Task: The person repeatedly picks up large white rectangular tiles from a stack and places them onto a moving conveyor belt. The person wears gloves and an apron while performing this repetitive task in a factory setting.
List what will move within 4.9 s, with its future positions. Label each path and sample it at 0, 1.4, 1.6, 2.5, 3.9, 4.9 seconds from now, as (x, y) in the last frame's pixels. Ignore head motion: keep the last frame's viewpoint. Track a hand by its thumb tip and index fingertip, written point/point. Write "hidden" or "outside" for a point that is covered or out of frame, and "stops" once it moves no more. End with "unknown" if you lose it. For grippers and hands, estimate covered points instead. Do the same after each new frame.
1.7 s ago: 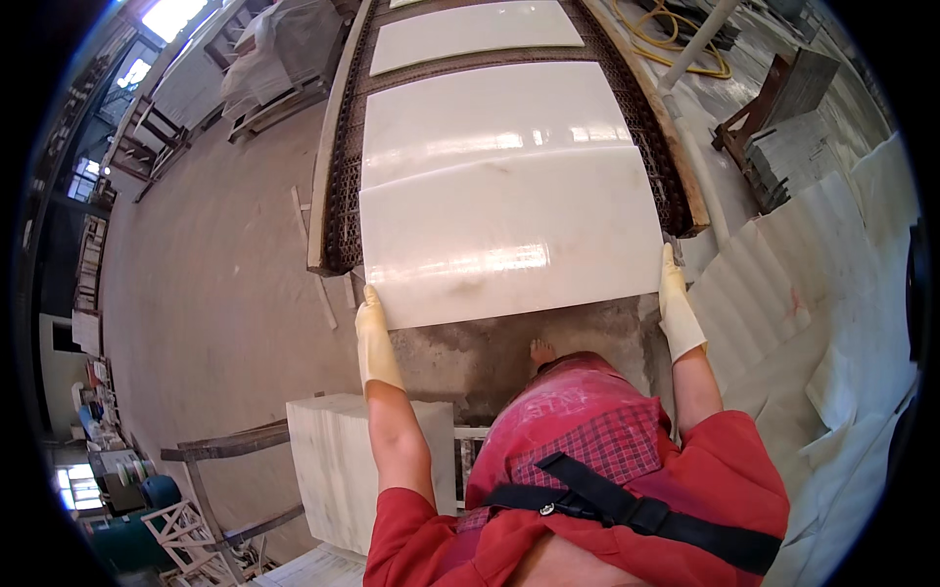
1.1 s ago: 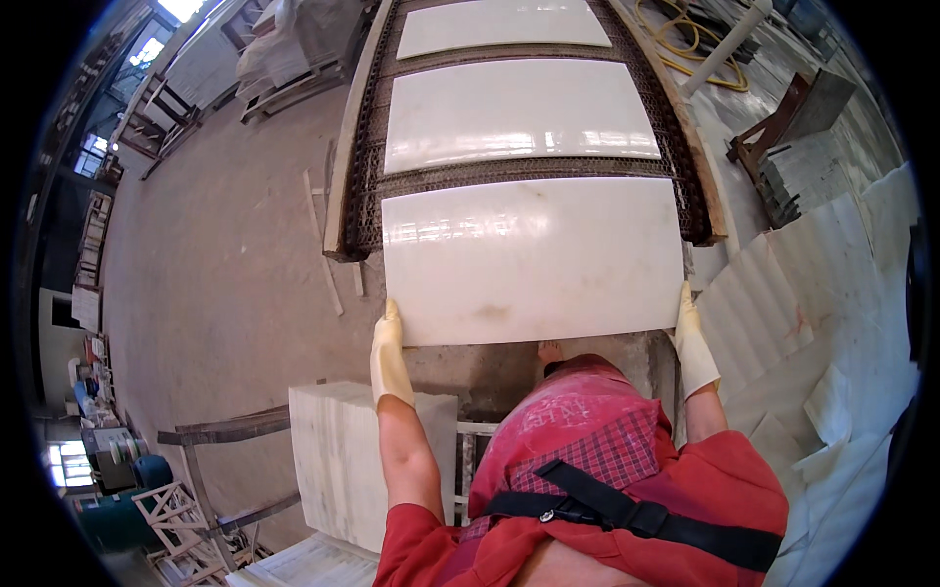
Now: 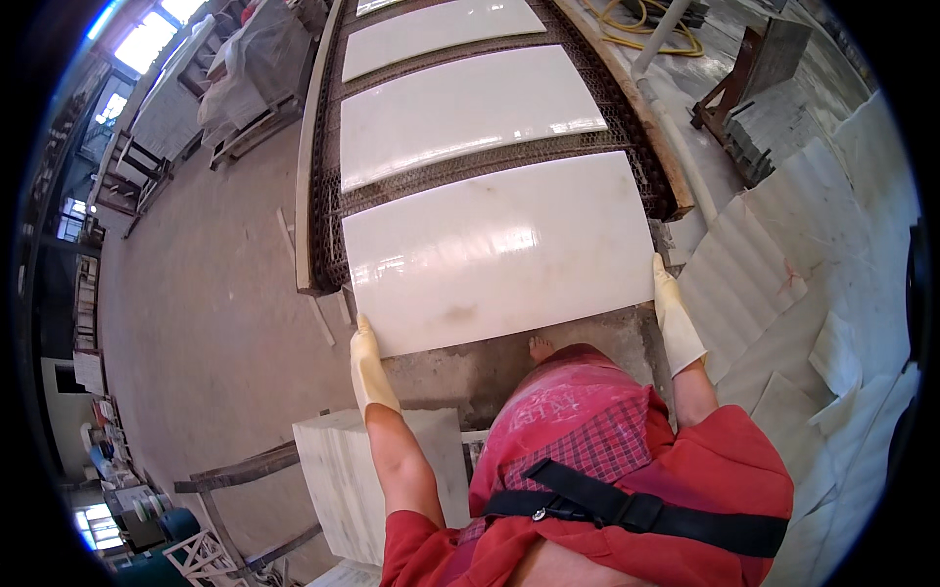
large white marble tile: (499, 251) (495, 239) (498, 239) (493, 231) (485, 209) (470, 189)
left hand: (360, 311)/(371, 329) (360, 300)/(374, 319) (357, 296)/(370, 316) (356, 291)/(371, 306) (409, 387)/(423, 376) (451, 480)/(454, 476)
right hand: (655, 253)/(640, 268) (653, 241)/(641, 252) (654, 240)/(640, 253) (651, 233)/(639, 244) (658, 250)/(641, 240) (557, 297)/(538, 296)

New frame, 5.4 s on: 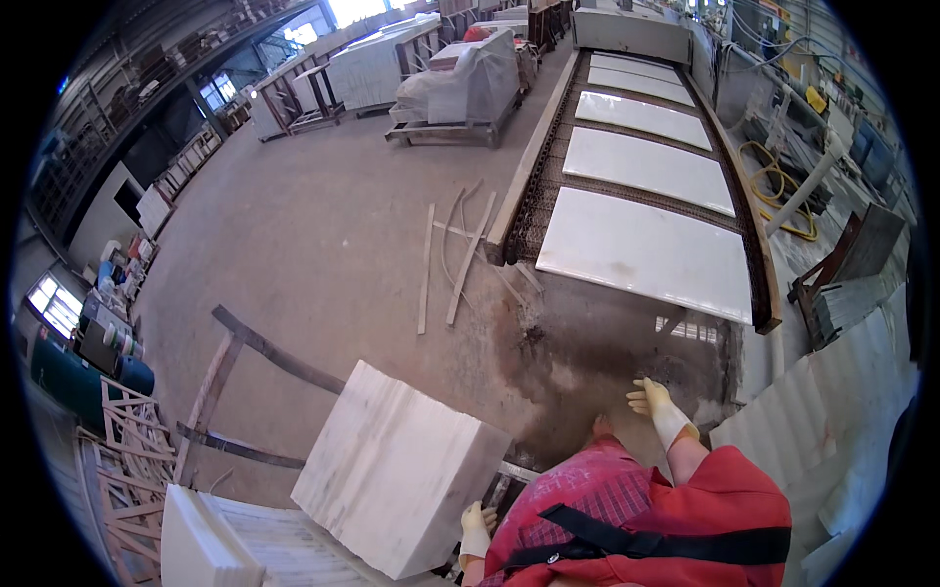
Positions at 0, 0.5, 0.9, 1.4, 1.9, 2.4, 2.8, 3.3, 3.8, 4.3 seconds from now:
left hand: (478, 502)/(480, 502) (473, 509)/(475, 507) (476, 513)/(479, 510) (478, 510)/(479, 506) (481, 514)/(484, 511) (501, 521)/(504, 523) (497, 536)/(500, 537) (404, 578)/outside (397, 577)/(406, 586) (389, 579)/outside
right hand: (646, 376)/(634, 380) (614, 378)/(606, 384) (608, 391)/(602, 395) (614, 400)/(607, 403) (612, 398)/(603, 404) (623, 403)/(616, 411) (582, 407)/(581, 415) (486, 409)/(493, 408) (485, 414)/(496, 416) (480, 417)/(486, 419)

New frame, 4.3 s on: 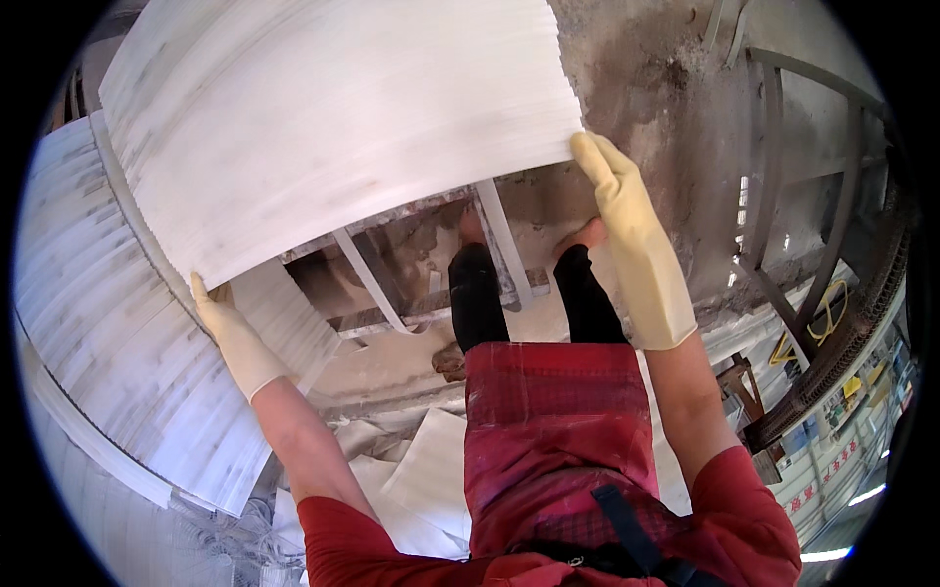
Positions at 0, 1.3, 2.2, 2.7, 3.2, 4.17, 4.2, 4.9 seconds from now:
large white marble tile: (385, 204) (390, 194) (387, 203) (390, 201) (386, 197) (393, 192) (392, 192) (418, 238)
left hand: (192, 274)/(202, 274) (186, 274)/(197, 272) (191, 272)/(195, 272) (188, 273)/(194, 272) (190, 274)/(196, 274) (185, 279)/(194, 275) (185, 279)/(194, 276) (214, 309)/(227, 294)
right hand: (579, 138)/(567, 132) (578, 146)/(571, 131) (593, 141)/(579, 133) (551, 176)/(572, 131) (591, 129)/(581, 138) (580, 129)/(583, 146) (581, 129)/(583, 146) (568, 229)/(572, 191)

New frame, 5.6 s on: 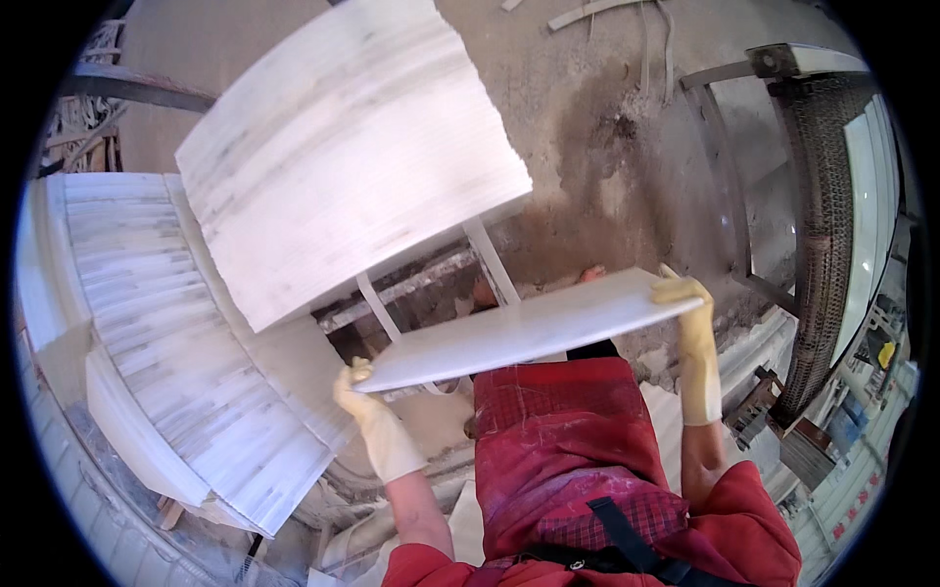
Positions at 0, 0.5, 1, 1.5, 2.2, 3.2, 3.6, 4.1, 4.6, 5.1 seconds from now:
large white marble tile: (521, 326) (829, 435) (877, 420) (896, 365) (882, 335) (862, 343) (852, 336) (864, 336) (869, 325) (868, 317)
left hand: (340, 369)/(353, 373) (431, 318)/(445, 336) (775, 152)/(764, 164) (867, 133)/(852, 136) (870, 126)/(852, 106) (754, 168)/(752, 174) (765, 160)/(754, 159) (771, 165)/(764, 165) (785, 194)/(776, 198) (557, 252)/(562, 267)
right hand: (675, 285)/(665, 298) (803, 380)/(793, 391) (812, 421)/(809, 426) (819, 419)/(827, 404) (826, 371)/(830, 370) (787, 419)/(773, 419) (774, 409)/(755, 401) (790, 408)/(775, 403) (777, 416)/(766, 395) (712, 376)/(700, 372)

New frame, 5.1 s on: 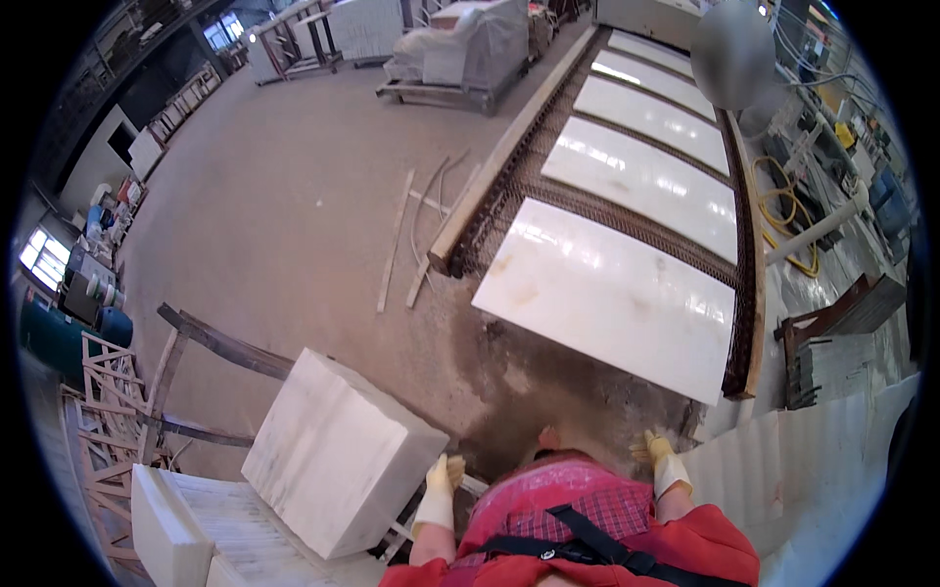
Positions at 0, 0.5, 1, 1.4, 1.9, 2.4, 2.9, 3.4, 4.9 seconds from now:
left hand: (443, 453)/(458, 458) (419, 481)/(438, 493) (397, 499)/(417, 504) (384, 516)/(400, 517) (392, 524)/(399, 522) (393, 516)/(403, 516) (395, 519)/(404, 518) stops
right hand: (647, 429)/(638, 436) (572, 419)/(563, 425) (543, 440)/(538, 444) (514, 439)/(508, 441) (525, 447)/(520, 448) (532, 449)/(527, 451) (521, 449)/(516, 451) (522, 452)/(518, 454) (522, 456)/(517, 457)

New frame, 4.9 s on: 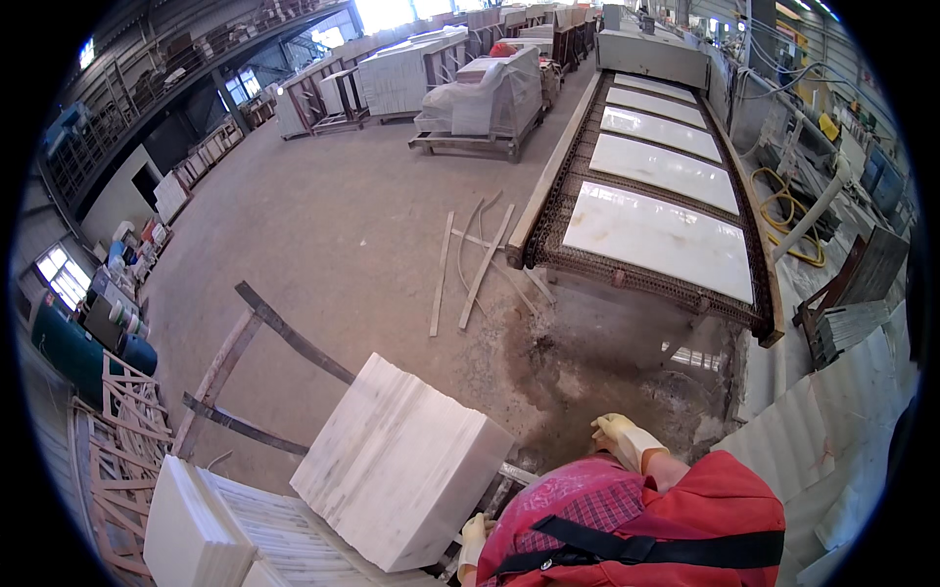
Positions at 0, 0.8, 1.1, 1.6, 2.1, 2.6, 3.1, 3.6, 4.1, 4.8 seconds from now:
left hand: (481, 512)/(486, 513) (482, 511)/(487, 513) (481, 512)/(488, 513) (481, 512)/(488, 514) (484, 515)/(490, 515) (491, 512)/(501, 516) (497, 523)/(504, 525) (460, 550)/(468, 552) (386, 564)/(392, 578) (381, 570)/(386, 578)
right hand: (599, 421)/(593, 425) (599, 419)/(593, 425) (597, 419)/(592, 425) (597, 420)/(592, 425) (598, 417)/(592, 423) (598, 410)/(592, 418) (592, 410)/(588, 418) (551, 424)/(552, 436) (489, 408)/(497, 409) (484, 412)/(490, 413)

